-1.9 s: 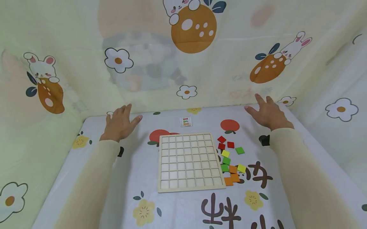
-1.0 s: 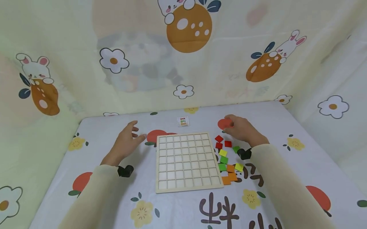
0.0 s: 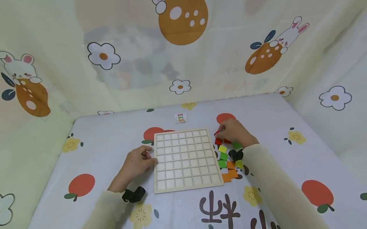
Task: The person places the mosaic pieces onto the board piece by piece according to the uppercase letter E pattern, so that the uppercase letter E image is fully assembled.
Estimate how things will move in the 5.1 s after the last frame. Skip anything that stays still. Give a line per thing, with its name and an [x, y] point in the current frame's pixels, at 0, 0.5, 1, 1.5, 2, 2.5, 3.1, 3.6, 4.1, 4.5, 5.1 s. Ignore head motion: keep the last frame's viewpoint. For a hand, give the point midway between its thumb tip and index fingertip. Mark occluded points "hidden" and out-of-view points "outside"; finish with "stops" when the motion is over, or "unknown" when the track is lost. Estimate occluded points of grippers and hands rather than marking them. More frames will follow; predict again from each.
red square mosaic tile: [217, 135] [217, 134] [215, 134] [215, 132] [213, 131] [201, 136] [193, 139] [191, 140] stops
right hand: [222, 135] [222, 135] [219, 131] [219, 131] [217, 132] [205, 136] [197, 139] stops

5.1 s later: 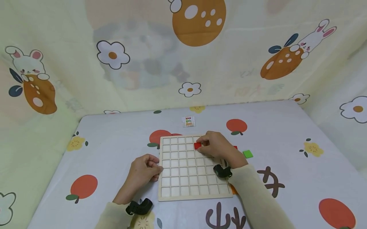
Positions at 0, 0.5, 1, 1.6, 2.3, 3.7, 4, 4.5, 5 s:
red square mosaic tile: [235, 148] [235, 148] [235, 148] [235, 148] [232, 144] [222, 140] [221, 140] [219, 140] [212, 142]
right hand: [203, 145] [203, 145] [212, 139] [235, 144] [238, 147] [227, 139] [226, 141] [224, 141] [218, 143]

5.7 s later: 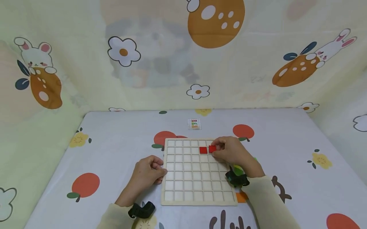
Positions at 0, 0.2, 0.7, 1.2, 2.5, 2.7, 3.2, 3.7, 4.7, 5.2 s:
red square mosaic tile: [212, 149] [210, 150] [202, 149] [197, 149] stops
right hand: [217, 149] [215, 150] [208, 149] [202, 149] [201, 150] [201, 149] [201, 150] [209, 144] [234, 154] [235, 152]

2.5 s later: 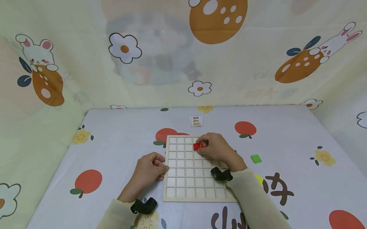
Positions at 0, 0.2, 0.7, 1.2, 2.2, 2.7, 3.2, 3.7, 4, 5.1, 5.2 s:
red square mosaic tile: hidden hidden hidden hidden [232, 152] [232, 152] [230, 150] [228, 150] [228, 150] [201, 147] [198, 147]
right hand: [203, 147] [203, 147] [203, 147] [210, 141] [236, 151] [237, 150] [235, 147] [232, 150] [232, 150] [207, 148] [205, 148]

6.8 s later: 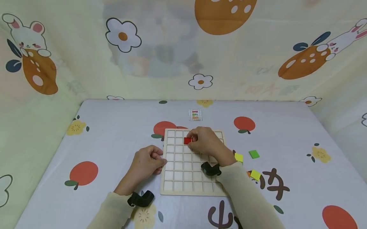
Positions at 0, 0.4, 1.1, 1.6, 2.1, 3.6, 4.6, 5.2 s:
yellow square mosaic tile: [239, 157] [239, 157] [239, 157] [239, 157] hidden [239, 156] [234, 157] [231, 153]
right hand: [194, 141] [194, 141] [194, 141] [193, 141] [202, 138] [242, 157] [238, 154] [236, 150]

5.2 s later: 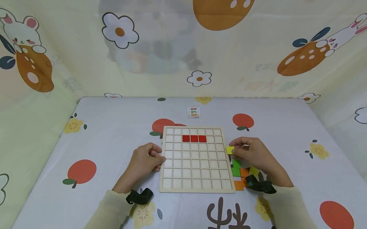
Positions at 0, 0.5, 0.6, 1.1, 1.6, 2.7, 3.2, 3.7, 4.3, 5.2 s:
yellow square mosaic tile: [230, 150] [228, 151] [228, 150] [227, 149] [213, 147] [190, 145] [187, 146] stops
right hand: [235, 147] [233, 150] [233, 150] [232, 149] [219, 147] [197, 146] [194, 147] stops

